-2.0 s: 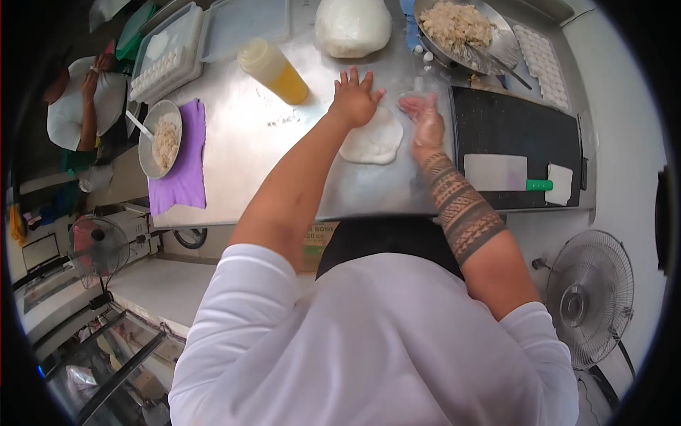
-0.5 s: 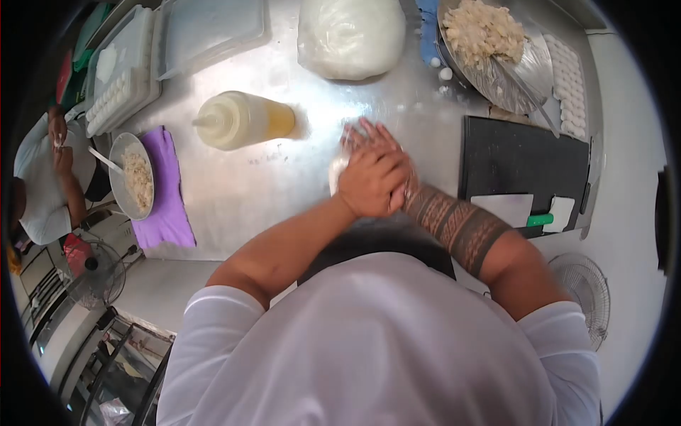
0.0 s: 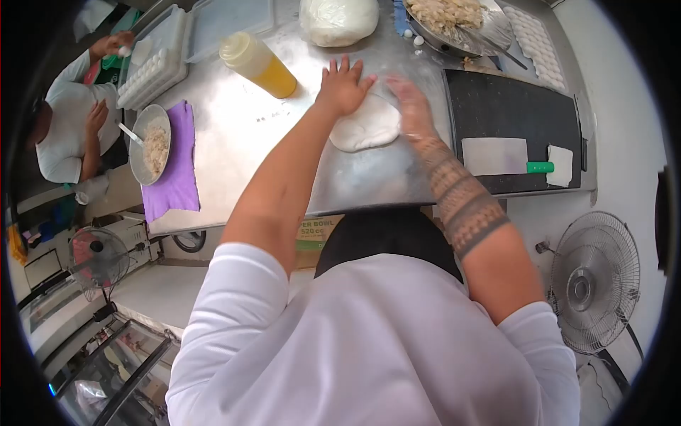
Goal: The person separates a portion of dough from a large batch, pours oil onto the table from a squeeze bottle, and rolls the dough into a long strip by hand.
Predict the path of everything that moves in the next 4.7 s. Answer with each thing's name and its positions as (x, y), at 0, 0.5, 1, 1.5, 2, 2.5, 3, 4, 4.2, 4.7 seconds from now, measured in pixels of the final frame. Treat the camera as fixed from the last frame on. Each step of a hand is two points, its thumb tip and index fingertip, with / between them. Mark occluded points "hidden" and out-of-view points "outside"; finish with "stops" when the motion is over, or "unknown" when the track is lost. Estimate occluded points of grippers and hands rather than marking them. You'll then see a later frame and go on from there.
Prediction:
small portion of white dough: (367, 124) (395, 151) (363, 142) (366, 95) (375, 122) (406, 150) (369, 141) (376, 116) (387, 125) (379, 137)
left hand: (372, 78)/(356, 62) (383, 161)/(392, 136) (375, 141)/(365, 107) (402, 108)/(407, 92) (384, 76)/(362, 56) (399, 161)/(397, 133) (367, 136)/(346, 100) (385, 70)/(372, 51) (388, 132)/(371, 104) (389, 141)/(384, 121)
right hand: (395, 82)/(384, 76) (408, 108)/(371, 124) (357, 152)/(360, 132) (375, 105)/(368, 72) (420, 72)/(402, 68) (410, 111)/(382, 121) (360, 144)/(357, 124) (430, 65)/(408, 67) (463, 98)/(428, 98) (369, 127)/(383, 113)

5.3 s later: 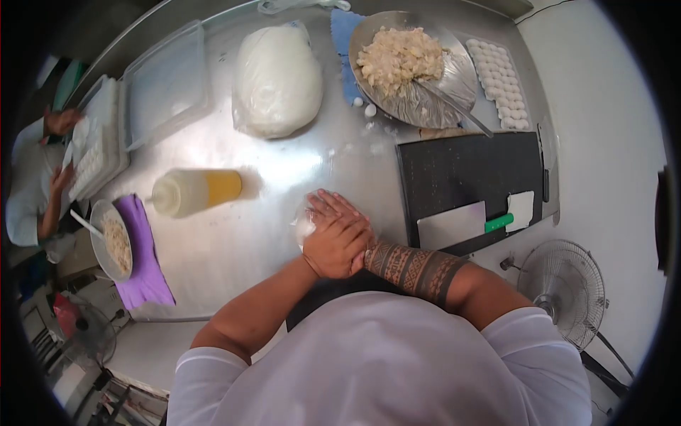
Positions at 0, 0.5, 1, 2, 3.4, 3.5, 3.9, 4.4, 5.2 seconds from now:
small portion of white dough: (319, 229) (332, 211) (348, 243) (315, 251) (335, 244) (329, 240) (314, 253) (321, 217) (355, 261)
left hand: (359, 253)/(369, 234) (360, 159)/(353, 141) (342, 262)/(335, 229) (357, 274)/(361, 258) (335, 244)/(336, 226) (333, 240)/(328, 219) (356, 275)/(358, 255) (353, 198)/(349, 174) (350, 281)/(346, 258)
right hand: (318, 233)/(309, 206) (317, 180)/(314, 150) (417, 200)/(382, 195) (318, 250)/(305, 231) (331, 240)/(320, 222) (320, 242)/(322, 220) (339, 226)/(311, 217) (294, 199)/(285, 166) (375, 217)/(337, 239)

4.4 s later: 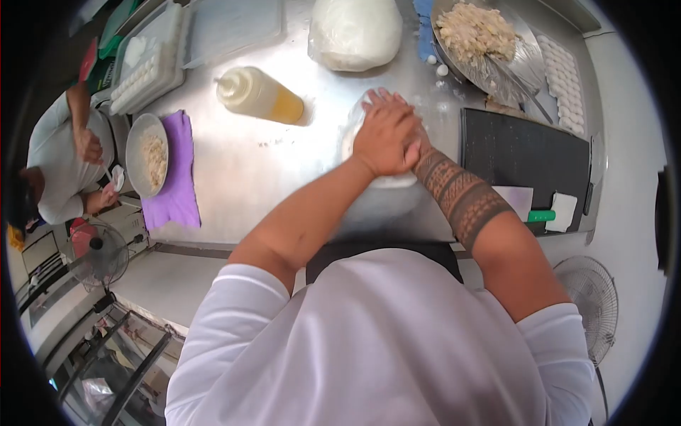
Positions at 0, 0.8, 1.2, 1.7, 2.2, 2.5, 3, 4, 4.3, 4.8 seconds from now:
small portion of white dough: (380, 155) (405, 207) (370, 196) (357, 166) (376, 160) (395, 178) (383, 187) (389, 157) (394, 157) (408, 219)
left hand: (416, 144)/(416, 119) (396, 227)/(398, 201) (380, 210)/(372, 173) (404, 187)/(409, 171) (395, 73)/(388, 63) (391, 188)/(383, 154) (386, 188)/(387, 166) (432, 140)/(432, 112) (423, 109)/(398, 74) (390, 235)/(401, 216)
right hand: (357, 132)/(353, 99) (436, 164)/(392, 181) (367, 196)/(376, 171) (363, 163)/(357, 135) (369, 124)/(372, 104) (471, 159)/(439, 145) (381, 177)/(383, 165) (380, 129)/(381, 101) (434, 135)/(424, 118) (455, 182)/(410, 179)

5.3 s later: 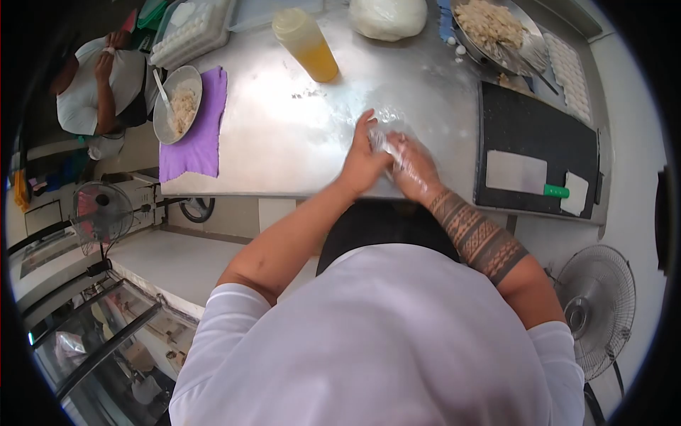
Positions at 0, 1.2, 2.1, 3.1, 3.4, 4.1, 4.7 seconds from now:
small portion of white dough: (384, 152) (410, 129) hidden (406, 118) (421, 155) (389, 141) (407, 120)
left hand: (392, 155)/(379, 116) (413, 129)/(399, 96) (404, 134)/(402, 89) (424, 94)/(409, 66) (417, 170)/(420, 145) (433, 168)/(448, 135) (442, 94)/(445, 69)
right hand: (382, 158)/(388, 137) (485, 117)/(450, 109) (381, 144)/(384, 119) (483, 98)/(454, 93) (474, 122)/(435, 122) (394, 142)/(383, 124) (404, 89)/(403, 64)

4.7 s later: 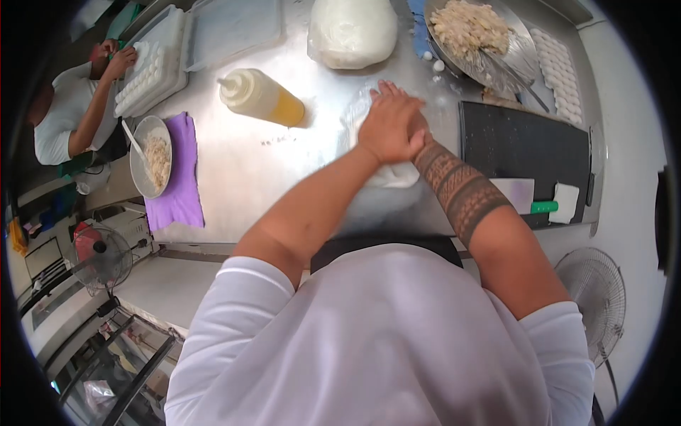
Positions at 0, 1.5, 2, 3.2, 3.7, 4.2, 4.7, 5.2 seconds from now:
small portion of white dough: (383, 155) (364, 196) (376, 161) (398, 194) (398, 194) (398, 194) (405, 201) (394, 213)
left hand: (419, 131)/(421, 101) (399, 225)/(415, 204) (414, 165)/(426, 146) (486, 261)/(478, 257) (494, 267)/(492, 261) (466, 175)/(452, 166) (391, 196)/(392, 161) (387, 192)/(395, 175)
right hand: (378, 119)/(374, 90) (357, 208)/(360, 180) (367, 147)/(367, 124) (504, 193)/(454, 186) (482, 169)/(453, 165) (513, 175)/(468, 181) (502, 210)/(460, 199) (394, 177)/(387, 166)

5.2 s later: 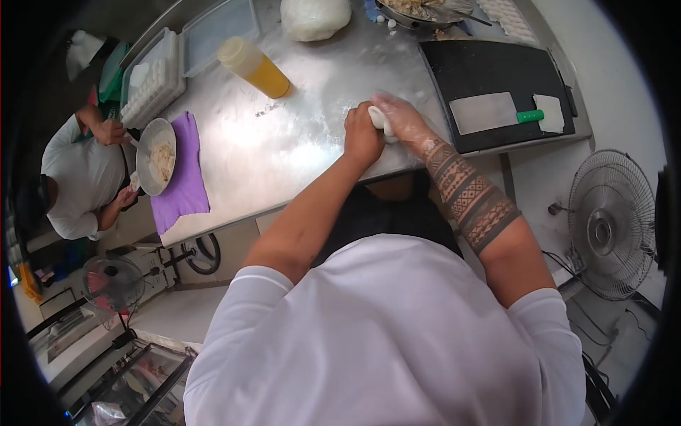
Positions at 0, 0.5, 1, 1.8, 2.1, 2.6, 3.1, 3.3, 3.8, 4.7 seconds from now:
small portion of white dough: (381, 121) (353, 111) (367, 80) (400, 128) (366, 118) (339, 117) (346, 80) (349, 91) (377, 122) (342, 95)
left hand: (376, 127)/(378, 109) (395, 129)/(400, 97) (397, 84)/(398, 67) (385, 150)/(386, 127) (372, 124)/(367, 104) (389, 136)/(390, 112) (374, 73)/(374, 57) (353, 27)/(349, 33) (374, 141)/(366, 119) (385, 117)/(394, 98)
right hand: (373, 97)/(368, 101) (356, 137)/(352, 116) (358, 86)/(347, 65) (426, 91)/(400, 102) (360, 103)/(364, 106) (347, 137)/(341, 120) (345, 83)/(337, 67) (338, 71)/(336, 64) (423, 81)/(394, 95) (350, 125)/(341, 103)

